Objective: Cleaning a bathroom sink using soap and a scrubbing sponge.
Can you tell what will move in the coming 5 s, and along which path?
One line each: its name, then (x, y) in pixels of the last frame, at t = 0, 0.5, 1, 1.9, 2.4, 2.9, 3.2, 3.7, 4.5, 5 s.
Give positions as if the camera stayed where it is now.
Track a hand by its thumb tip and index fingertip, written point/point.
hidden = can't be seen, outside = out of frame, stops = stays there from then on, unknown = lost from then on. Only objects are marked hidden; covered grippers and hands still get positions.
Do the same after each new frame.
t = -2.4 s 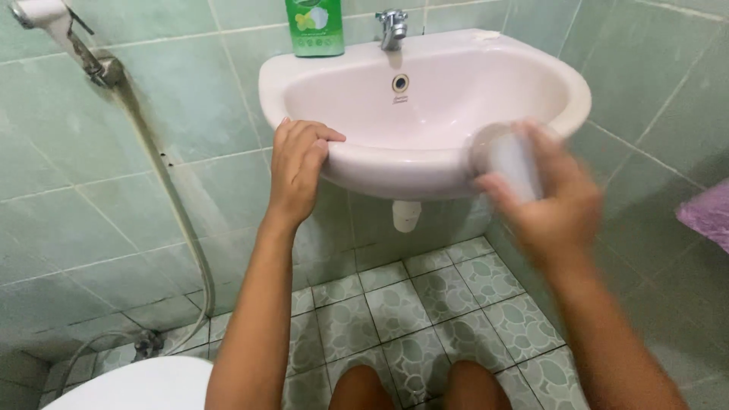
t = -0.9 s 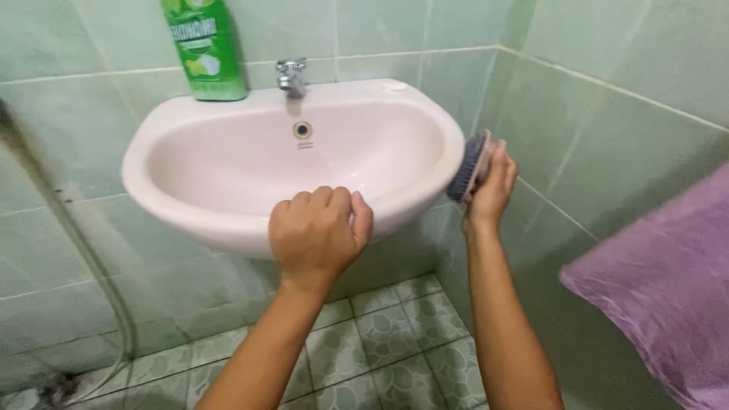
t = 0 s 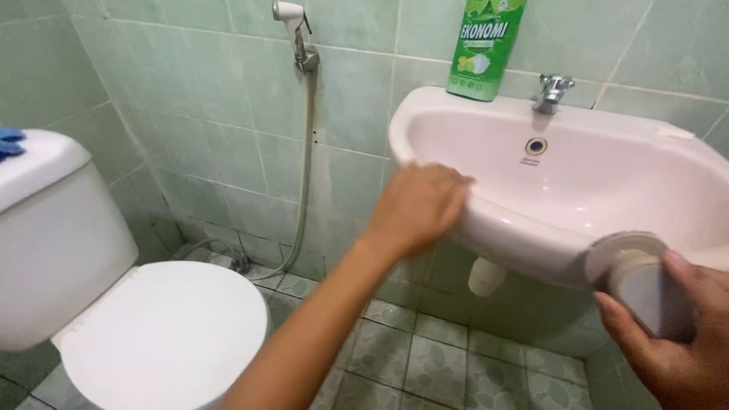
grey scrub brush: (638, 285) (571, 285) (542, 306) (405, 234) (391, 222) (451, 263) (428, 242) (597, 269) (412, 225) (504, 228)
left hand: (467, 190)/(471, 183) (419, 166)/(431, 172) (419, 185)/(432, 186) (398, 159)/(419, 169) (365, 125)/(417, 166) (411, 171)/(412, 171) (406, 162)/(412, 169) (395, 156)/(406, 167) (397, 154)/(406, 166) (390, 150)/(404, 160)
right hand: (610, 305)/(682, 252) (538, 283)/(608, 278) (523, 289)/(593, 300) (397, 237)/(389, 229) (370, 222)/(364, 203) (424, 265)/(424, 263) (403, 247)/(401, 233) (571, 249)/(624, 251) (410, 237)/(426, 216) (497, 221)/(533, 201)

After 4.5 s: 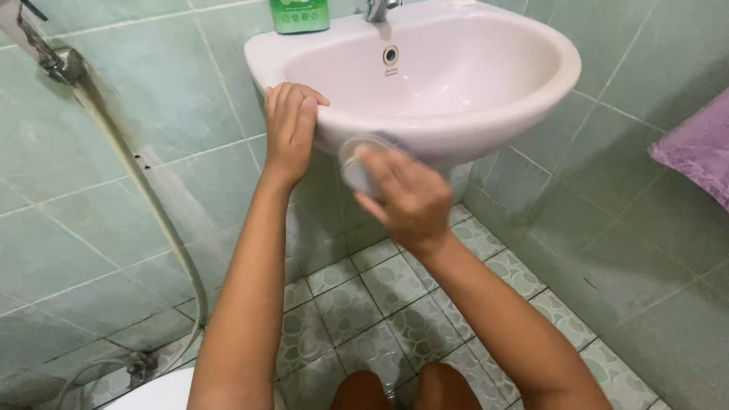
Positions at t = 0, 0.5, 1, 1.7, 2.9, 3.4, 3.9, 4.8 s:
grey scrub brush: (370, 164) (479, 108) (393, 75) hidden (261, 41) (366, 102) (392, 104) (528, 4)
left hand: (309, 98)/(321, 108) (303, 96)/(319, 102) (287, 74)/(306, 78) (345, 134)/(347, 177) (19, 351)/(43, 360) (92, 197)/(112, 207) (255, 46)/(241, 55) (275, 133)/(247, 142)
right hand: (370, 178)/(384, 145) (461, 108)/(505, 64) (398, 97)/(391, 40) (266, 124)/(276, 125) (256, 48)/(256, 29) (381, 101)/(379, 85) (388, 111)/(405, 90) outside/(525, 4)

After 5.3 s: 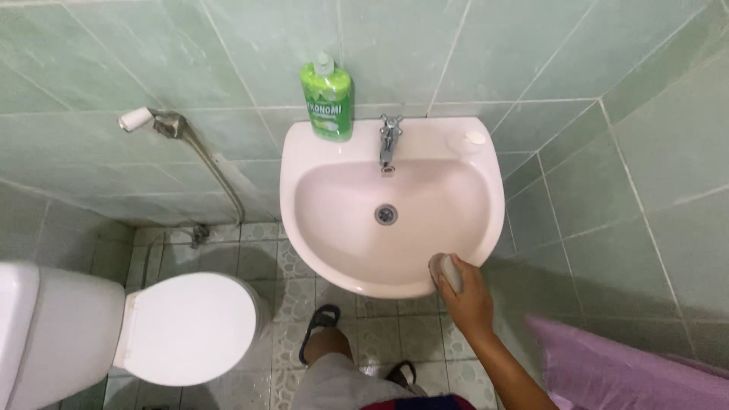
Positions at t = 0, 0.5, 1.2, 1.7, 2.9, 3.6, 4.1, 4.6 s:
grey scrub brush: (445, 272) (446, 269) (455, 184) (448, 194) (437, 188) (360, 216) (348, 220) (331, 191)
right hand: (442, 275)/(454, 253) (444, 274)/(460, 254) (456, 203)/(446, 181) (443, 213)/(436, 196) (433, 198)/(436, 180) (355, 223)/(371, 206) (350, 230)/(351, 218) (329, 194)/(344, 190)

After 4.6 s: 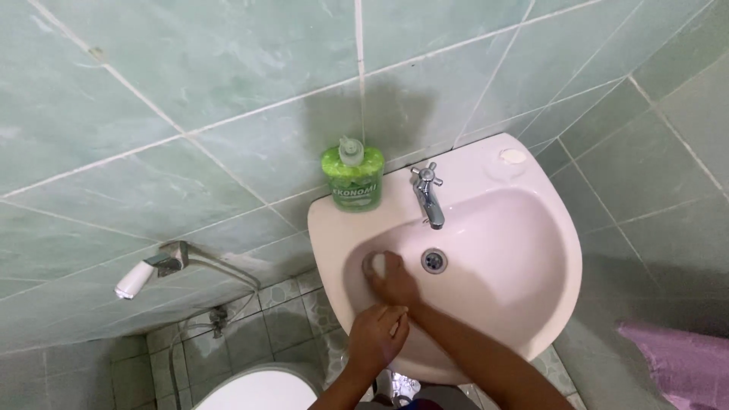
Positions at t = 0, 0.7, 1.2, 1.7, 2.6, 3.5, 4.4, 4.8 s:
grey scrub brush: (377, 265) (404, 284) (501, 194) (469, 205) (493, 218) (479, 245) stops
chrome cross-shaped tap handle: (426, 175) (426, 175) (426, 175) (426, 175) (426, 175) (428, 159) (433, 164) (433, 164)
left hand: (404, 317)/(404, 310) (403, 311)/(400, 304) (395, 307)/(394, 299) (400, 301)/(399, 296) (397, 298)/(397, 293) (411, 285)/(407, 281) (396, 224)/(396, 230) (389, 251)/(394, 261)
right hand: (375, 268)/(387, 255) (390, 303)/(398, 275) (484, 215)/(472, 207) (453, 229)/(447, 227) (492, 232)/(482, 205) (423, 177)/(433, 153) (410, 237)/(411, 247) (418, 245)/(419, 245)

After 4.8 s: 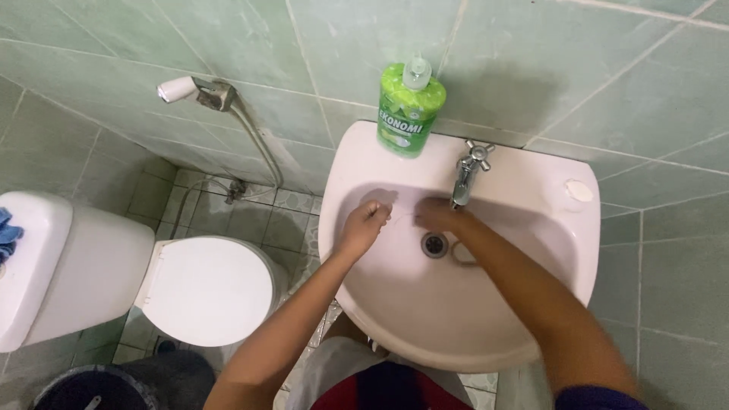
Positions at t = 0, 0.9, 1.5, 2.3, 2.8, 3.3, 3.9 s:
grey scrub brush: (465, 253) (462, 221) (456, 233) (456, 227) (459, 223) (415, 229) (412, 239)
left hand: (388, 209)/(387, 220) (391, 262)/(381, 271) stops
right hand: (420, 228)/(421, 228) (452, 235)/(473, 218) (453, 249)/(461, 218) (454, 245)/(464, 215) (454, 240)/(471, 214) (417, 244)/(414, 215) (411, 246)/(410, 231)

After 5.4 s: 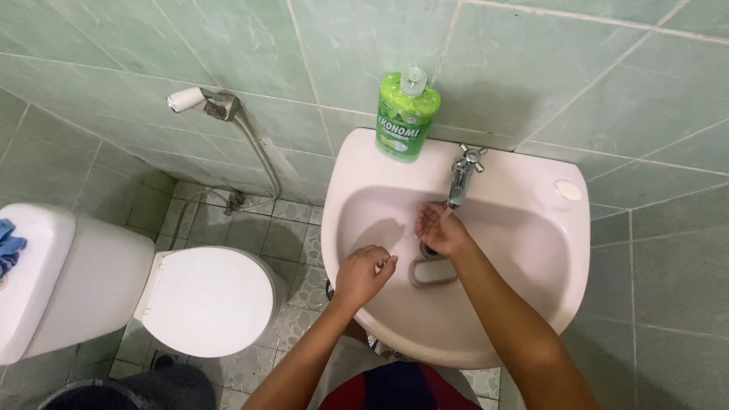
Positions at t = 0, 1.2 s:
left hand: (394, 258)/(386, 266) (388, 182)/(385, 179)
right hand: (429, 202)/(424, 209) (477, 253)/(479, 241)

